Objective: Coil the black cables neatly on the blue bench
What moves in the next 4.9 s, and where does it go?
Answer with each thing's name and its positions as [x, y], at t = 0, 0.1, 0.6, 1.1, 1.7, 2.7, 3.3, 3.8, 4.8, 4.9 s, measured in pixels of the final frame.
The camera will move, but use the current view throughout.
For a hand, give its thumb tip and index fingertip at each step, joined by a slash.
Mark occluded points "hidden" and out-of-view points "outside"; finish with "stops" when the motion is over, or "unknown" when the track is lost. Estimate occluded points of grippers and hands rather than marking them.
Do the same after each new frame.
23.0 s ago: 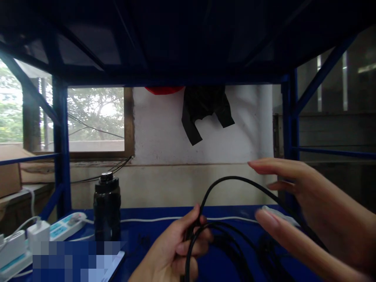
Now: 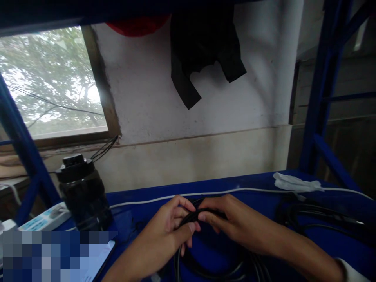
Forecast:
black cable: [216, 247] [216, 245] [213, 244] [212, 245] [215, 248] [216, 252] [219, 251] [223, 251] [220, 254] [220, 255]
thin black twist tie: hidden hidden hidden [146, 227] [155, 222] [172, 207] [198, 207] [204, 205] [199, 208] [201, 208]
left hand: [201, 223]/[195, 212] [197, 217]/[193, 210] [161, 209]/[163, 205] [150, 224]/[153, 225] [151, 217]/[156, 217] [173, 205]/[175, 208] [201, 209]/[198, 203] [210, 203]/[204, 199] [201, 206]/[198, 214] [202, 207]/[198, 214]
right hand: [199, 214]/[201, 227] [200, 211]/[200, 223] [198, 213]/[194, 211] [200, 215]/[195, 211] [200, 215]/[196, 213] [200, 216]/[196, 214] [200, 213]/[195, 215] [198, 218]/[202, 213] [200, 221]/[209, 225] [201, 224]/[212, 228]

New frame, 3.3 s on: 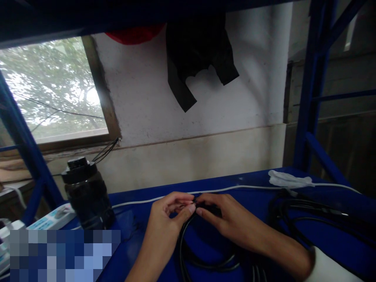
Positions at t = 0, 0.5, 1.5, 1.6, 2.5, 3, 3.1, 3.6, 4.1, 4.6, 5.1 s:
black cable: [214, 243] [216, 242] [214, 246] [214, 247] [216, 248] [217, 249] [218, 248] [220, 248] [222, 251] stops
thin black twist tie: [194, 204] [200, 201] [196, 205] [197, 205] [198, 205] [197, 207] [196, 206] [198, 203] [200, 207] [204, 210] [202, 211]
left hand: [197, 205]/[195, 200] [205, 200]/[200, 196] [197, 203]/[195, 211] [198, 204]/[195, 210] [200, 204]/[199, 210] [199, 203]/[198, 210] [199, 202]/[198, 210] [200, 203]/[200, 211] [202, 205]/[202, 213] [206, 208]/[205, 215] [205, 209]/[203, 215]
right hand: [196, 210]/[192, 211] [195, 214]/[198, 209] [196, 217]/[205, 220] [197, 219]/[207, 222] [202, 219]/[198, 213] [195, 220]/[197, 218] [194, 217]/[196, 216] [196, 202]/[197, 218] [201, 207]/[202, 218] [204, 210]/[205, 220] [201, 211]/[203, 218]

